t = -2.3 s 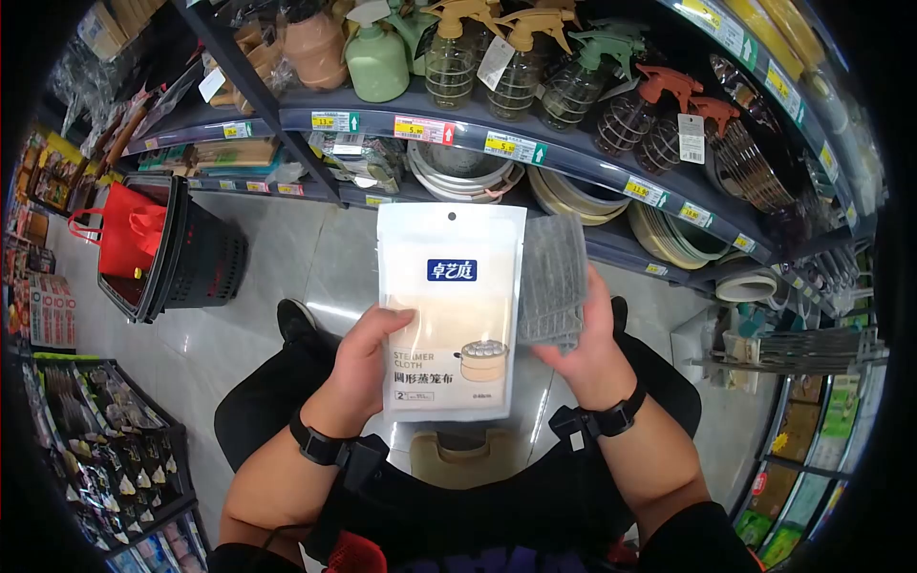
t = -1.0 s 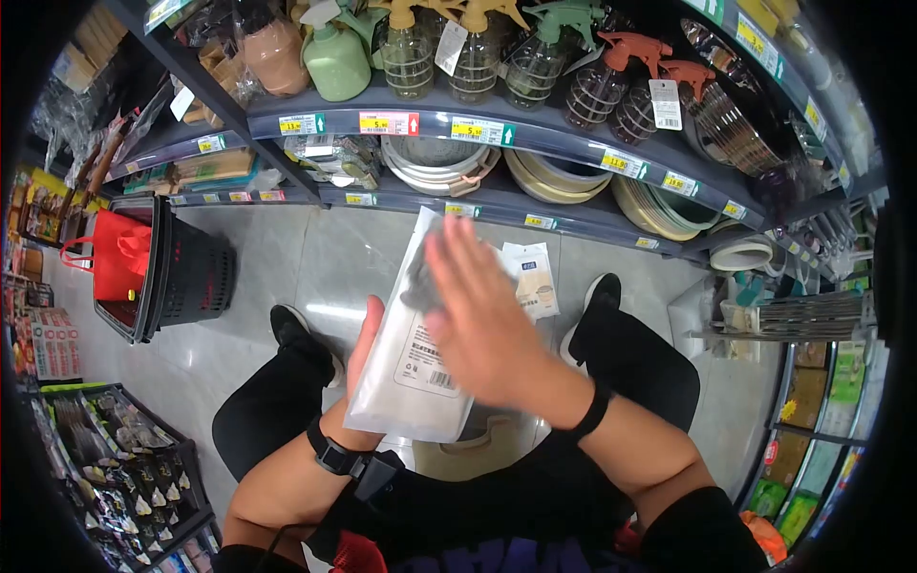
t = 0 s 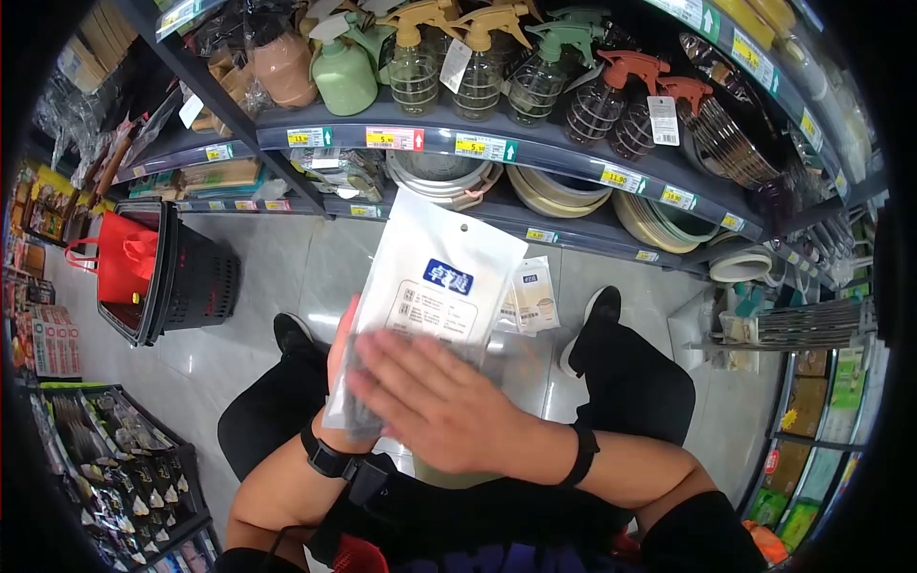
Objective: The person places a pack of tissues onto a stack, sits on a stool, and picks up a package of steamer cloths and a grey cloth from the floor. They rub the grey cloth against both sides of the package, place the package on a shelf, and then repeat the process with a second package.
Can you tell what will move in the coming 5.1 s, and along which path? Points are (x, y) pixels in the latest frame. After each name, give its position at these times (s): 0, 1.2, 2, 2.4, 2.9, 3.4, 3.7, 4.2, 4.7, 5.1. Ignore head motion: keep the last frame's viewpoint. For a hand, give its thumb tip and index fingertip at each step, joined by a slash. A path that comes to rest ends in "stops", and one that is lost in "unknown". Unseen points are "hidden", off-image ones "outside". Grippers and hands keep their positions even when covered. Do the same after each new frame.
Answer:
white steamer cloth package: (427, 315) (430, 335) (395, 326) (445, 311) (443, 302) (442, 304) (431, 314) (415, 308) (429, 308) (431, 309)
grey striped cloth: (358, 394) (531, 260) (535, 257) (510, 293) (519, 273) (515, 265) (508, 272) (456, 374) (461, 417) (465, 426)
left hand: (347, 303)/(413, 281) (352, 312)/(427, 301) (346, 302)/(423, 278) (411, 309)/(409, 271) (377, 292)/(405, 278) (392, 299)/(441, 293) (366, 286)/(432, 280) (338, 282)/(430, 270) (347, 281)/(459, 279) (354, 281)/(461, 282)
right hand: (406, 402)/(380, 340) (568, 221)/(512, 214) (556, 223)/(511, 219) (485, 267)/(463, 266) (482, 275)/(474, 264) (479, 269)/(480, 256) (477, 272)/(484, 252) (451, 364)/(443, 313) (381, 564)/outside (438, 533)/(402, 491)

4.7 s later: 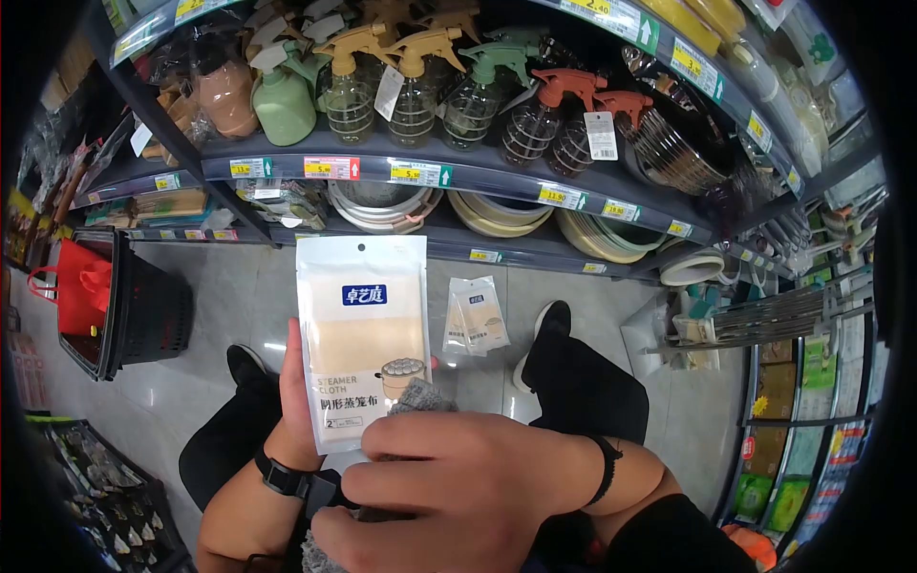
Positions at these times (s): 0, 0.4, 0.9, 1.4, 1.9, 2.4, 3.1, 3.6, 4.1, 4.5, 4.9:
white steamer cloth package: (364, 341) (366, 342) (355, 335) (349, 338) (368, 360) (326, 324) (341, 343) (359, 366) (354, 326) (352, 347) (368, 369)
grey striped cloth: (387, 451) (380, 461) (344, 468) (353, 378) (371, 314) (307, 369) (350, 341) (336, 365) (437, 321) (352, 381) (363, 344)
left hand: (283, 317)/(392, 311) (290, 317)/(395, 313) (276, 322)/(365, 309) (284, 328)/(357, 309) (308, 342)/(375, 325) (270, 346)/(315, 314) (282, 337)/(356, 317) (295, 349)/(374, 333) (312, 334)/(348, 314) (317, 335)/(354, 316) (294, 336)/(379, 329)
right hand: outside (376, 560)/(333, 522) (352, 474)/(293, 449) (350, 414)/(298, 343) (336, 381)/(316, 299) (348, 405)/(328, 324) (361, 379)/(335, 306) (356, 380)/(334, 311) (434, 303)/(406, 302) (375, 406)/(336, 363) (383, 389)/(345, 338)

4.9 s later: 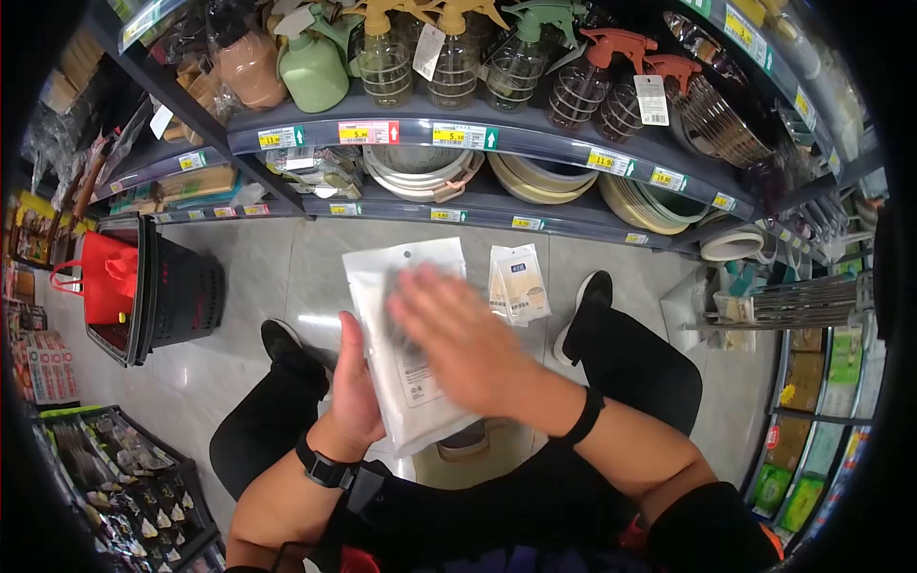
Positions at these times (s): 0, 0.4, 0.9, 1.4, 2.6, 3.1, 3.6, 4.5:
white steamer cloth package: (415, 344) (403, 331) (387, 314) (383, 313) hidden hidden hidden hidden
grey striped cloth: (404, 315) (449, 297) (543, 275) (504, 276) stops
left hand: (335, 310)/(427, 300) (365, 331)/(412, 306) (368, 330)/(396, 304) (375, 329)/(398, 304) (424, 400)/(421, 357) (418, 388)/(415, 357) (420, 392)/(415, 361) (411, 394)/(406, 363)
right hand: (431, 365)/(392, 310) (465, 310)/(446, 275) (552, 269)/(546, 256) (538, 270)/(546, 242) unknown

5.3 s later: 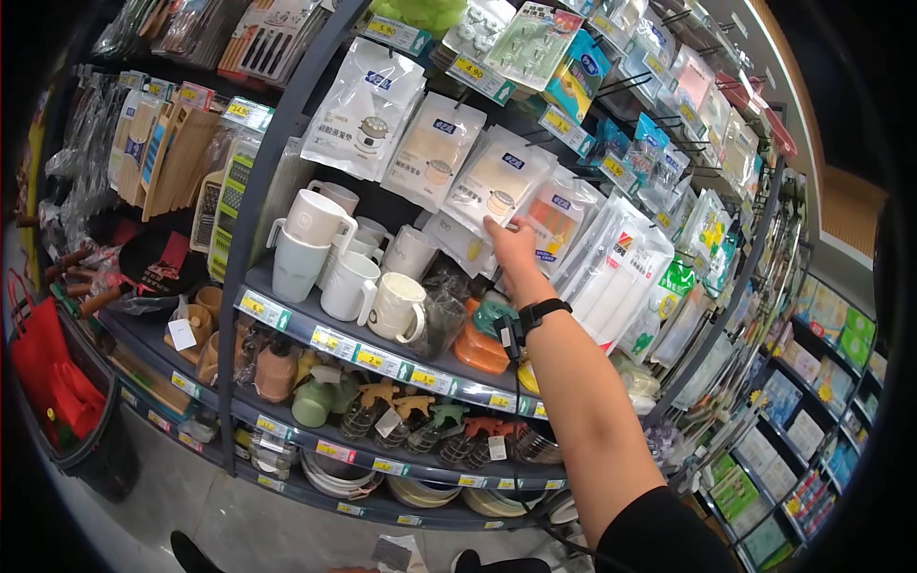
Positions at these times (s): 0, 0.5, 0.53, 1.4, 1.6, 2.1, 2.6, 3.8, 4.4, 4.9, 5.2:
white steamer cloth package: (499, 183) (536, 187) (539, 186) (454, 144) (453, 146) (455, 141) (449, 144) hidden hidden hidden hidden
left hand: outside outside outside outside outside outside outside outside (408, 562)/(383, 549) (409, 567)/(386, 558) (412, 562)/(397, 556)
right hand: (487, 218)/(506, 218) (559, 216)/(566, 203) (565, 217)/(571, 202) (474, 182)/(486, 166) (473, 185)/(481, 168) (482, 177)/(483, 162) (477, 172)/(475, 162) (438, 544)/(452, 549) (501, 515)/(508, 521) (520, 502)/(519, 508) (518, 506)/(516, 511)

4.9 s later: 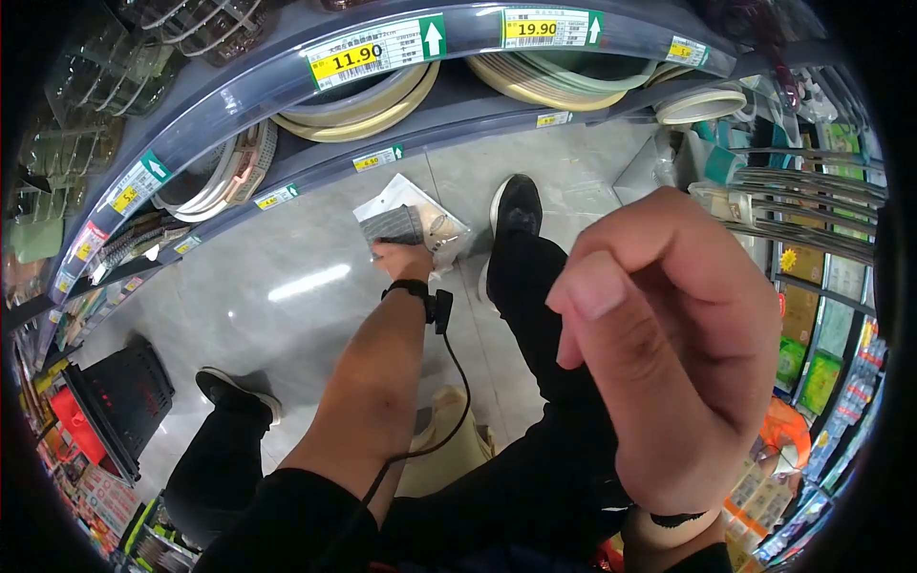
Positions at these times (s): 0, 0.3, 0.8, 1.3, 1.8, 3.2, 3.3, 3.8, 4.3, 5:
grey striped cloth: (391, 228) (398, 220) (315, 453) outside hidden hidden hidden (134, 552) (149, 562) (168, 572)
white steamer cloth package: (415, 222) (409, 232) (372, 424) outside (254, 554) (147, 530) (149, 535) (161, 541) (160, 546) (152, 545)
left hand: (419, 243)/(378, 240) (416, 240)/(392, 234) (342, 446)/(324, 376) outside outside/(222, 554) (144, 549)/(132, 521) (148, 552)/(132, 527) (155, 553)/(143, 537) (154, 557)/(139, 542) (151, 559)/(135, 543)
right hand: (588, 255)/(577, 291) (573, 291)/(558, 313) (333, 522)/(281, 460) outside unknown

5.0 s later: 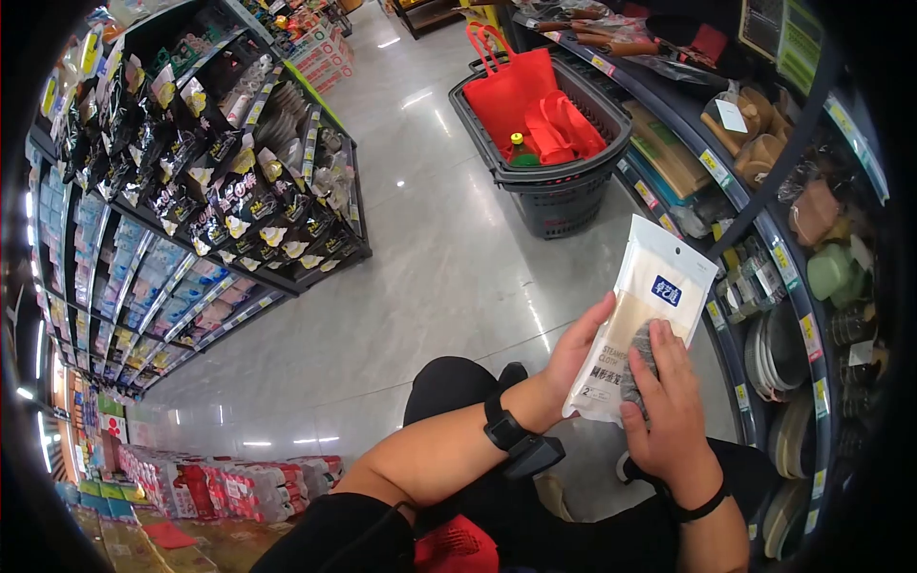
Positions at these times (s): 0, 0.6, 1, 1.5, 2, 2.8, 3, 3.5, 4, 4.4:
grey striped cloth: (643, 365) (639, 388) (704, 442) (766, 497) hidden (797, 504) hidden hidden hidden (822, 479)
white steamer cloth package: (642, 324) (676, 349) (678, 356) (760, 459) hidden (800, 504) (799, 504) (806, 476) stops
left hand: (610, 295)/(668, 302) (625, 311)/(675, 334) (626, 309)/(681, 326) (759, 413)/(783, 424) unknown
right hand: (631, 404)/(635, 350) (640, 394)/(647, 338) (645, 404)/(663, 344) (750, 505)/(794, 471) unknown

